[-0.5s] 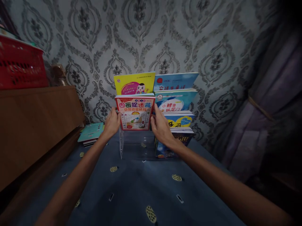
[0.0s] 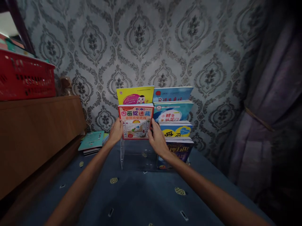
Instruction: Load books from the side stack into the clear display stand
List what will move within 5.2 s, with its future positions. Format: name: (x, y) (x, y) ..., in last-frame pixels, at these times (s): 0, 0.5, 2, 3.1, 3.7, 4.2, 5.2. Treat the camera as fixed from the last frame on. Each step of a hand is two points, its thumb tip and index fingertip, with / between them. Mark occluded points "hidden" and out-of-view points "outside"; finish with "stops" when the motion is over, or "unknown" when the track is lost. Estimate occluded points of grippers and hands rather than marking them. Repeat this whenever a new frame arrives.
teal and white Journey to the West book: (92, 140) (92, 140) (92, 140) (90, 144) (89, 153) (89, 153) (99, 208)
left hand: (121, 121)/(123, 122) (121, 120)/(123, 122) (114, 143)/(113, 138) (92, 152)/(96, 145) (93, 168)/(96, 157) (102, 160)/(97, 150) (123, 215)/(125, 200)
right hand: (148, 130)/(150, 117) (147, 130)/(146, 117) (139, 178)/(132, 168) (139, 194)/(132, 189) (138, 194)/(131, 191) (138, 195)/(131, 192) (138, 192)/(132, 188)

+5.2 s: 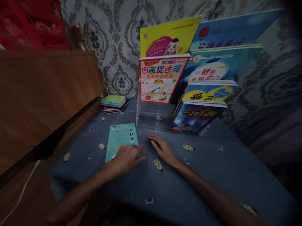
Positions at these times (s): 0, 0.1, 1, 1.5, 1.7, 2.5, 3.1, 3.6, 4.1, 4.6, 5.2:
teal and white Journey to the West book: (122, 142) (125, 143) (154, 155) (159, 153) (158, 153) (160, 152) (161, 152) (164, 153) (163, 153) (167, 154) (167, 155)
left hand: (138, 151)/(140, 144) (136, 147)/(137, 143) (132, 147)/(129, 142) (137, 146)/(138, 141) (137, 142)/(138, 136) (142, 142)/(144, 136) (162, 146)/(162, 139) (178, 148)/(179, 142) (178, 148)/(179, 143) (180, 159)/(182, 155) (180, 183)/(187, 178)
right hand: (152, 142)/(146, 139) (153, 143)/(147, 140) (172, 154)/(167, 151) (174, 151)/(170, 145) (173, 148)/(169, 142) (178, 146)/(172, 139) (184, 142)/(177, 136) (186, 140)/(180, 133) (188, 140)/(181, 133) (186, 141)/(178, 135) (185, 141)/(176, 136)

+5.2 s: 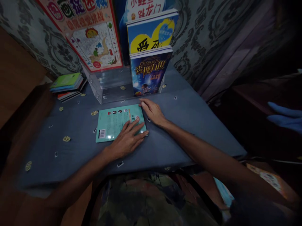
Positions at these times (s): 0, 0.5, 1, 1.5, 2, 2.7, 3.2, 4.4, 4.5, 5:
teal and white Journey to the West book: (120, 123) (121, 123) (120, 124) (117, 125) (120, 124) (120, 123) (122, 123) (123, 123) (122, 125) (124, 129)
left hand: (142, 139)/(148, 133) (138, 147)/(142, 135) (109, 151)/(111, 139) (106, 151)/(109, 141) (106, 150)/(108, 139) (105, 150)/(109, 140) (105, 120)/(107, 113) (106, 116)/(108, 111) (107, 116)/(109, 111) (111, 121)/(114, 116)
right hand: (141, 103)/(136, 100) (139, 106)/(135, 105) (136, 112)/(133, 110) (98, 149)/(94, 137) (95, 124)/(92, 115) (104, 122)/(100, 114) (110, 118)/(101, 111) (130, 115)/(127, 108) (131, 116)/(128, 109) (138, 118)/(132, 114)

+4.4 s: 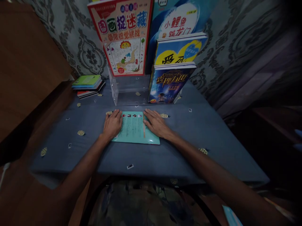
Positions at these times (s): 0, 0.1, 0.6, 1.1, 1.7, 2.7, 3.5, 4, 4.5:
teal and white Journey to the West book: (135, 127) (135, 128) (137, 132) (134, 132) (134, 132) (139, 135) (133, 119) (140, 132) (142, 134)
left hand: (121, 117)/(123, 113) (121, 118)/(123, 113) (125, 122)/(128, 118) (143, 156)/(144, 137) (142, 154)/(144, 137) (139, 148)/(137, 146) (108, 101)/(115, 110) (123, 115)/(123, 124) (125, 119)/(127, 117)
right hand: (144, 120)/(141, 113) (145, 121)/(142, 114) (152, 124)/(146, 119) (152, 124)/(145, 119) (152, 124)/(145, 119) (167, 138)/(158, 135) (149, 130)/(144, 126) (153, 133)/(151, 127) (156, 132)/(154, 126)

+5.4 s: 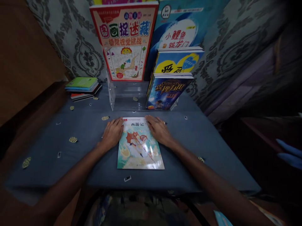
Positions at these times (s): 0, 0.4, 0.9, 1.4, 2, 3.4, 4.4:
teal and white Journey to the West book: (139, 142) (126, 145) (120, 143) (119, 143) (119, 144) (123, 136) (122, 136)
left hand: (122, 126)/(125, 121) (127, 122)/(127, 119) (149, 142)/(146, 130) (146, 137)/(144, 135) (147, 140)/(143, 134) (137, 161)/(142, 152) (136, 165)/(141, 154)
right hand: (148, 124)/(142, 118) (152, 124)/(146, 119) (152, 124)/(145, 119) (157, 120)/(150, 115) (150, 127)/(145, 128) (141, 139)/(135, 137) (140, 158)/(134, 152)

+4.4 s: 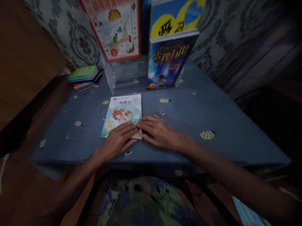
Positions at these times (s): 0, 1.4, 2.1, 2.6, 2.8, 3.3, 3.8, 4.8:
teal and white Journey to the West book: (123, 116) (127, 120) (125, 119) (125, 118) (125, 118) (125, 118) (126, 119) (122, 119)
left hand: (136, 140)/(140, 129) (122, 103)/(123, 97) (135, 106)/(138, 98) (140, 104)/(143, 96) (140, 104)/(143, 96) (140, 103)/(142, 96) (136, 102)/(140, 99) (144, 148)/(152, 134)
right hand: (140, 133)/(134, 128) (133, 106)/(134, 98) (141, 93)/(137, 88) (142, 91)/(138, 89) (142, 91)/(138, 89) (142, 91)/(137, 90) (139, 98)/(133, 95) (130, 103)/(131, 97)

